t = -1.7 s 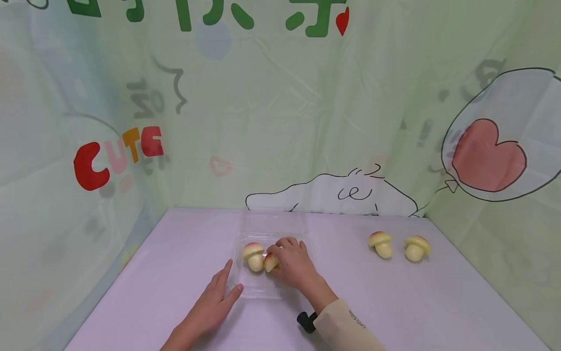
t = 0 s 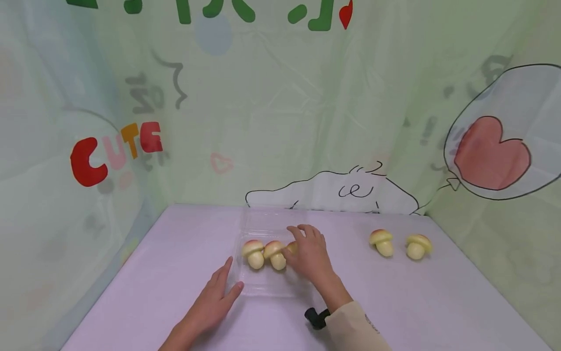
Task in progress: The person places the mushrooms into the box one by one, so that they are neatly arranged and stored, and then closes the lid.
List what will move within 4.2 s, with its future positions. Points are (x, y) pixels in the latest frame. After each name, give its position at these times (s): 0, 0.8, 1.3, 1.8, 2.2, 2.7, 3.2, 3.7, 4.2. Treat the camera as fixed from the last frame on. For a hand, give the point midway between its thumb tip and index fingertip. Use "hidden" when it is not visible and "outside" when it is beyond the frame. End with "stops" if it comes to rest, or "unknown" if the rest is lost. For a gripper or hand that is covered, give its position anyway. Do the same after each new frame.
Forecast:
toy mushroom with red-tipped cap: (382, 242) (382, 242) (382, 242) (382, 242) (382, 242) (380, 242) (381, 239) (378, 238) (368, 239)
right hand: (299, 239) (350, 229) (380, 234) (392, 239) (393, 238) (393, 240) (395, 237) (392, 237) (381, 237)

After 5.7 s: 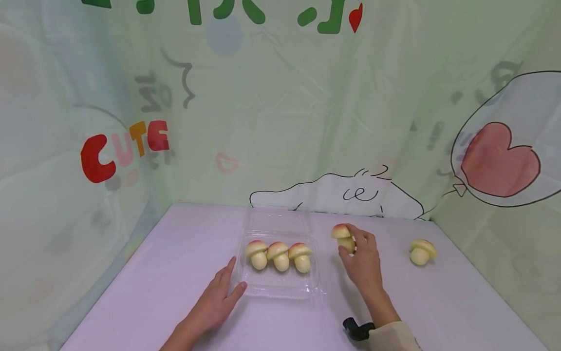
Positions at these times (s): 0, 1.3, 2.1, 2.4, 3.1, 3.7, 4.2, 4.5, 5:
toy mushroom with red-tipped cap: (345, 238) (303, 241) (273, 260) (273, 261) (269, 274) stops
right hand: (357, 235) (315, 240) (285, 259) (285, 261) (285, 271) (287, 270) (289, 267) (296, 259) (313, 250)

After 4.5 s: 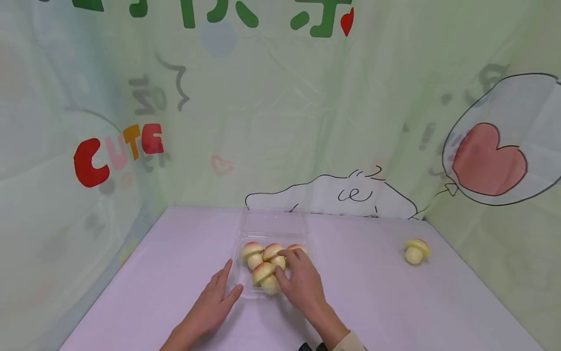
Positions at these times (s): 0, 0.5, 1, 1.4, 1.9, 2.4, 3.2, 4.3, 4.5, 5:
right hand: (291, 260) (308, 251) (325, 244) (341, 239) (358, 239) (374, 241) (394, 244) (424, 249) stops

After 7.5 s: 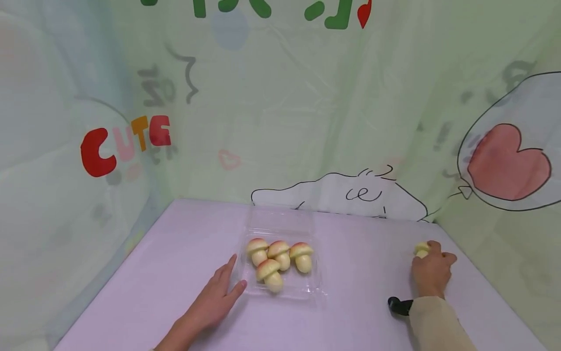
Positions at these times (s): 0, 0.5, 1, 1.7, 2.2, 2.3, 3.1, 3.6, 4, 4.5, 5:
toy mushroom with red-tipped cap: (425, 253) (424, 249) (418, 243) (410, 240) (399, 239) (395, 239) (381, 241) (368, 241) (359, 242) (347, 242) (324, 248)
right hand: (438, 251) (438, 247) (431, 241) (422, 241) (413, 239) (409, 239) (393, 241) (381, 241) (373, 243) (360, 245) (337, 252)

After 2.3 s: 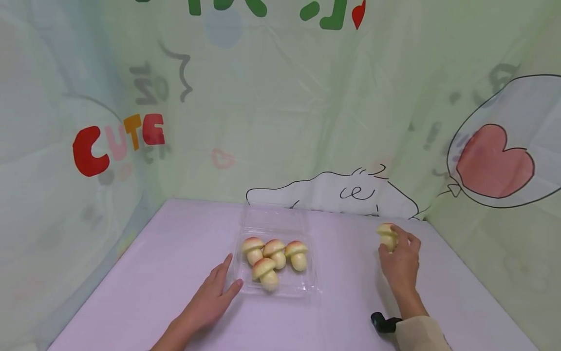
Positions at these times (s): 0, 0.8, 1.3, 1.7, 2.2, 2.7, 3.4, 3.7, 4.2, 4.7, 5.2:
toy mushroom with red-tipped cap: (388, 236) (375, 239) (362, 238) (354, 239) (341, 240) (319, 246) (296, 262) (293, 265) (292, 270) (292, 275) (293, 275)
right hand: (402, 236) (387, 239) (375, 238) (367, 240) (354, 242) (332, 250) (309, 264) (306, 267) (306, 271) (306, 271) (309, 266)

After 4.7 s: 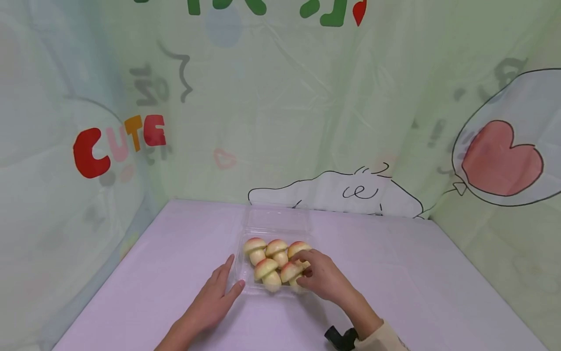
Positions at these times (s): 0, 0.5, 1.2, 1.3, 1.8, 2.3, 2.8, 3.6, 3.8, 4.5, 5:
clear plastic box's hinged lid: (278, 218) (278, 218) (278, 218) (278, 218) (278, 218) (278, 218) (278, 218) (278, 216) (278, 213) (278, 199) (280, 207)
right hand: (308, 272) (311, 267) (326, 249) (328, 247) (330, 234) stops

